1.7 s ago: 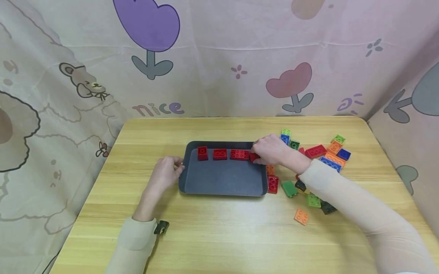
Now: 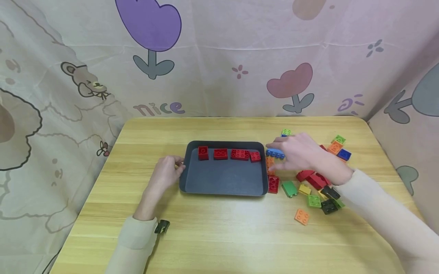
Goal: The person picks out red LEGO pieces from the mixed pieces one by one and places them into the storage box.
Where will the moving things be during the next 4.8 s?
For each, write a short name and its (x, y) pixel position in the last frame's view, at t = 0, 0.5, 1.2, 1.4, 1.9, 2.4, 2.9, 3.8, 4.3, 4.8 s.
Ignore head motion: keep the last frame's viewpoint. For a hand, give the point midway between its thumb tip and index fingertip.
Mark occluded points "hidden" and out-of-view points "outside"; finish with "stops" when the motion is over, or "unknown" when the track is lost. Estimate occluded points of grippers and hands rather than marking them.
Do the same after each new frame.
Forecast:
red 2x3 LEGO brick: (273, 184) (273, 184) (273, 184) (273, 184) (274, 184) (274, 184) (274, 185) (280, 171) (273, 158) (255, 156)
right hand: (265, 159) (270, 170) (269, 185) (268, 185) (269, 186) (269, 185) (270, 185) (277, 171) (271, 158) (252, 156)

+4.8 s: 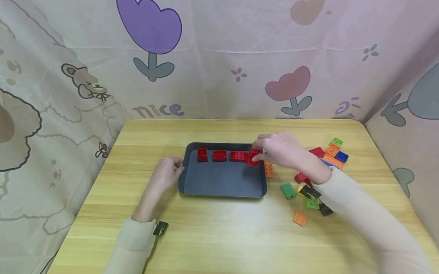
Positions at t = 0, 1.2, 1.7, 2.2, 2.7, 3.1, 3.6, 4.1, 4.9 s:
red 2x3 LEGO brick: (254, 158) (218, 162) (208, 167) (201, 171) (198, 173) (197, 172) (195, 171) stops
right hand: (250, 157) (213, 162) (202, 168) (194, 170) (192, 172) (190, 170) (189, 170) (189, 170) (193, 174)

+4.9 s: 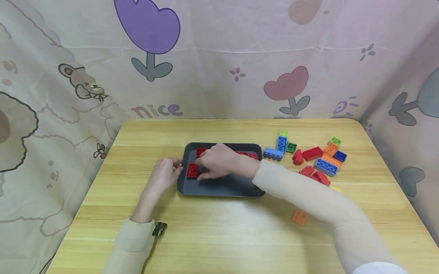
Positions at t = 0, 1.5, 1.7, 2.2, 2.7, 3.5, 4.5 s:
right hand: (192, 174) (241, 155) (250, 153) (275, 150) (289, 156) (293, 160) (294, 161)

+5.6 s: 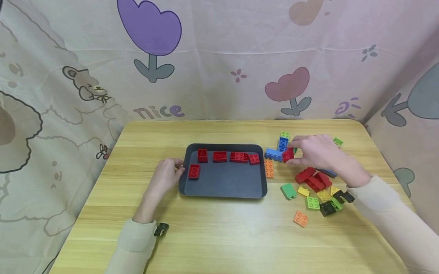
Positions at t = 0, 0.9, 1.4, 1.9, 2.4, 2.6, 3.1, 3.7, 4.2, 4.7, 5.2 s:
red sloped LEGO piece: (288, 155) (266, 162) (249, 164) (234, 166) (219, 166) (216, 167) (210, 171) (203, 174) stops
right hand: (286, 158) (263, 165) (244, 168) (230, 170) (215, 169) (212, 169) (207, 174) (200, 176) stops

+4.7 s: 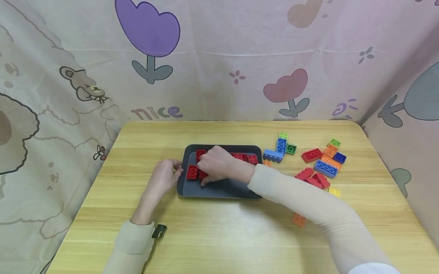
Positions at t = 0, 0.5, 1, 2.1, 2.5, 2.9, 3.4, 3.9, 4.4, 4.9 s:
right hand: (199, 179) (199, 178) (204, 178) (243, 160) (266, 148) (285, 142) (299, 146) (304, 153) (306, 155) (307, 160)

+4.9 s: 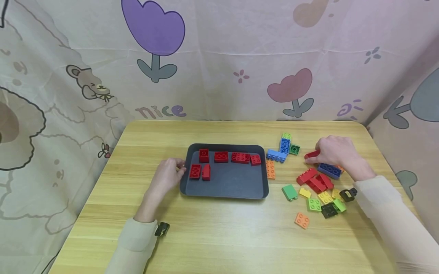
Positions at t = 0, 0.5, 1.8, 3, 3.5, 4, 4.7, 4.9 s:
red 2x4 LEGO brick: (314, 155) (315, 154) (304, 148) (273, 151) (259, 151) (245, 153) (231, 160) (228, 162)
right hand: (311, 161) (311, 160) (297, 152) (267, 153) (253, 154) (237, 156) (221, 163) (219, 166)

